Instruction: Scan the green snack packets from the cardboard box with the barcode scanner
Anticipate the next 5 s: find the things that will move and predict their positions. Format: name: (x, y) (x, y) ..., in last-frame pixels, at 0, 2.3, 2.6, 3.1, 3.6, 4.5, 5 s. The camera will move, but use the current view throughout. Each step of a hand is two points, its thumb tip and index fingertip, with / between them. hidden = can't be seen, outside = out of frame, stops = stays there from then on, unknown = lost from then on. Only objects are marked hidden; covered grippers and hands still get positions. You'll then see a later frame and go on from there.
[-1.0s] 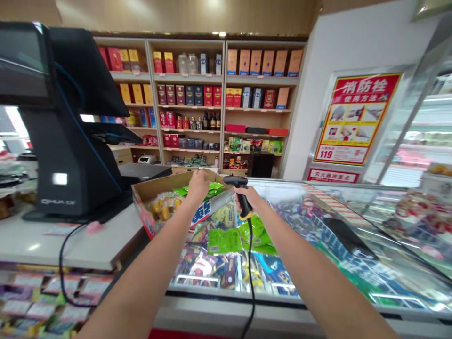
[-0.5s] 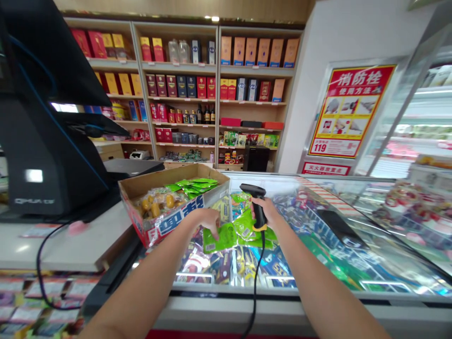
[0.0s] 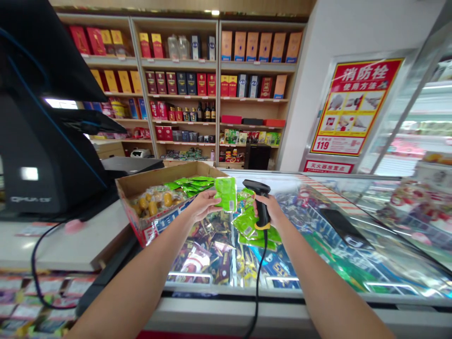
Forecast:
black and yellow barcode scanner: (261, 202) (251, 191) (263, 202) (264, 199) (262, 200) (265, 214) (260, 204)
green snack packet: hidden hidden hidden (245, 195) (240, 195) (228, 194) (227, 185)
left hand: (224, 201)/(222, 195) (219, 175)/(218, 172) (240, 194)/(241, 192) (242, 199)/(240, 197) unknown
right hand: (254, 196)/(253, 198) (242, 185)/(243, 188) (256, 195)/(259, 200) (256, 193)/(259, 199) (255, 194)/(257, 200) (254, 210)/(261, 215) (250, 197)/(251, 201)

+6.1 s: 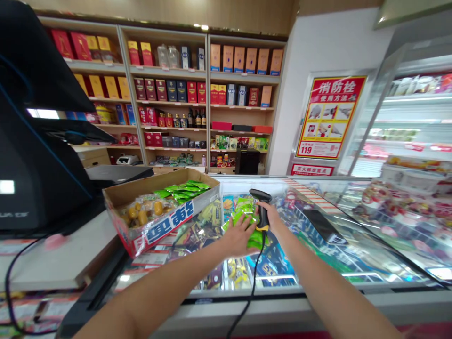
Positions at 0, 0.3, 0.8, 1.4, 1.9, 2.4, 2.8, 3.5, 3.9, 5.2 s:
black and yellow barcode scanner: (263, 208) (246, 207) (253, 205) (255, 207) (252, 213) (252, 212) (237, 200) (239, 205) (248, 215) (250, 215)
green snack packet: hidden hidden (235, 201) (220, 197) (224, 203) (225, 202) (213, 184) hidden hidden hidden
green snack packet: hidden hidden hidden hidden hidden hidden hidden (215, 213) (218, 213) (212, 197)
left hand: (261, 252)/(258, 223) (230, 240)/(236, 222) (236, 206)/(232, 197) (218, 201)/(219, 200) (224, 208)/(224, 206) (224, 208)/(225, 207) (213, 189)/(212, 188) (212, 210)/(213, 208) (216, 221)/(207, 213) (214, 200)/(204, 204)
right hand: (258, 202)/(259, 205) (243, 201)/(244, 205) (249, 200)/(249, 203) (248, 203)/(245, 203) (244, 208)/(243, 209) (245, 209)/(243, 211) (231, 196)/(231, 199) (232, 199)/(233, 202) (240, 210)/(242, 213) (242, 209)/(242, 212)

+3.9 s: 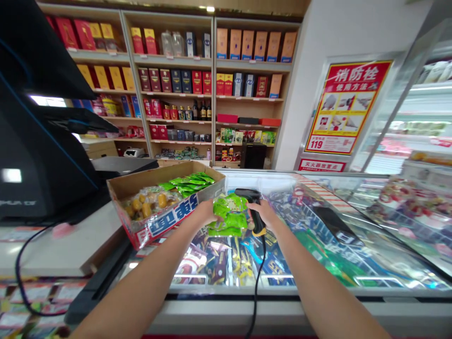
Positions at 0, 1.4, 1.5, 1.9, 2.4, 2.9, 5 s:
black and yellow barcode scanner: (254, 210) (256, 210) (256, 210) (247, 203) (232, 186) (255, 204) (264, 208)
green snack packet: (222, 207) (216, 191) (216, 191) (213, 182) (205, 176) stops
left hand: (220, 215)/(212, 207) (219, 194)/(209, 197) (219, 194)/(209, 197) (214, 183)/(205, 186) (202, 170)/(197, 167) (229, 204)/(226, 196) unknown
right hand: (246, 205)/(248, 207) (248, 204)/(248, 207) (248, 204)/(247, 206) (239, 197)/(238, 198) (224, 180)/(225, 181) (247, 198)/(248, 200) (256, 205)/(257, 206)

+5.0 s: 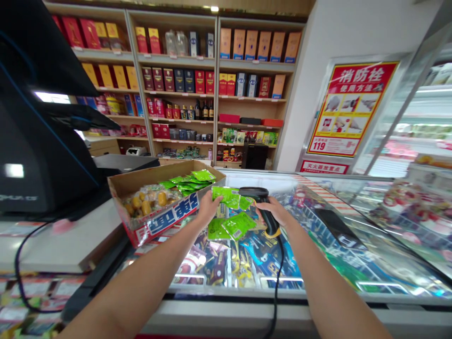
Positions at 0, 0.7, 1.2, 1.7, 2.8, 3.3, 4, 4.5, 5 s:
black and yellow barcode scanner: (264, 209) (263, 210) (236, 183) (243, 191) (263, 202) (263, 209) (262, 209) (248, 191) (243, 193)
green snack packet: hidden (226, 196) (202, 165) (206, 173) hidden hidden hidden hidden hidden
green snack packet: (245, 202) (245, 202) (245, 202) (245, 202) hidden (226, 198) (227, 200) (208, 166) (207, 176)
right hand: (256, 206)/(257, 207) (254, 205)/(254, 208) (229, 177)/(230, 180) (237, 186)/(237, 188) (256, 196)/(258, 201) (253, 204)/(254, 207) (252, 205)/(255, 209) (241, 184)/(240, 187) (235, 187)/(235, 190)

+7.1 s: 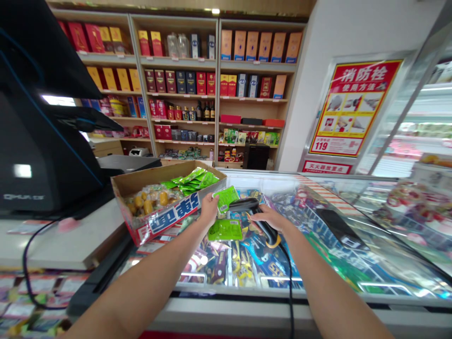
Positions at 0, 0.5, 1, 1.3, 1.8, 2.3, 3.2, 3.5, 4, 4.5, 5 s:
black and yellow barcode scanner: (260, 218) (252, 209) (231, 183) (239, 192) (260, 209) (261, 210) (262, 210) (261, 212) (251, 196) (230, 177) (246, 212)
green snack packet: (226, 199) (224, 183) (205, 176) (207, 173) (203, 176) (203, 176) (203, 176) (203, 176) hidden hidden hidden
green snack packet: (225, 230) (225, 230) (225, 230) (225, 230) (227, 229) (227, 206) (225, 199) (225, 199) (214, 186) (206, 175) (202, 176)
left hand: (221, 194)/(217, 199) (217, 182)/(215, 184) (195, 164)/(191, 160) (206, 169)/(207, 161) (220, 238)/(220, 218) (222, 208)/(219, 200) (224, 198)/(217, 195) (224, 198)/(217, 196) unknown
right hand: (249, 218)/(251, 220) (244, 201)/(240, 203) (224, 174)/(223, 177) (230, 185)/(231, 189) (253, 201)/(253, 205) (251, 205)/(250, 207) (252, 205)/(253, 209) (252, 206)/(253, 209) (245, 188)/(243, 192) (223, 167)/(222, 170) (240, 203)/(238, 205)

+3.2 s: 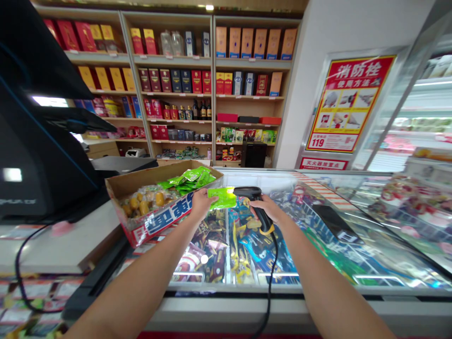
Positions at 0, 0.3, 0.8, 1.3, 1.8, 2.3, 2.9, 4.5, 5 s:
black and yellow barcode scanner: (259, 208) (258, 209) (248, 194) (226, 176) (243, 210) (246, 222) (236, 217) (241, 217) (241, 214)
open cardboard snack box: (163, 200) (163, 200) (163, 200) (163, 200) (163, 200) (165, 195) (163, 199) (138, 195) (138, 195)
green snack packet: (222, 198) (222, 198) (211, 185) (202, 175) (198, 175) stops
right hand: (249, 203)/(250, 207) (248, 204)/(250, 207) (242, 187)/(240, 190) (219, 166)/(219, 169) (236, 201)/(235, 204) (239, 214)/(240, 218) (232, 207)/(231, 211) (236, 210)/(232, 211) (236, 209)/(232, 207)

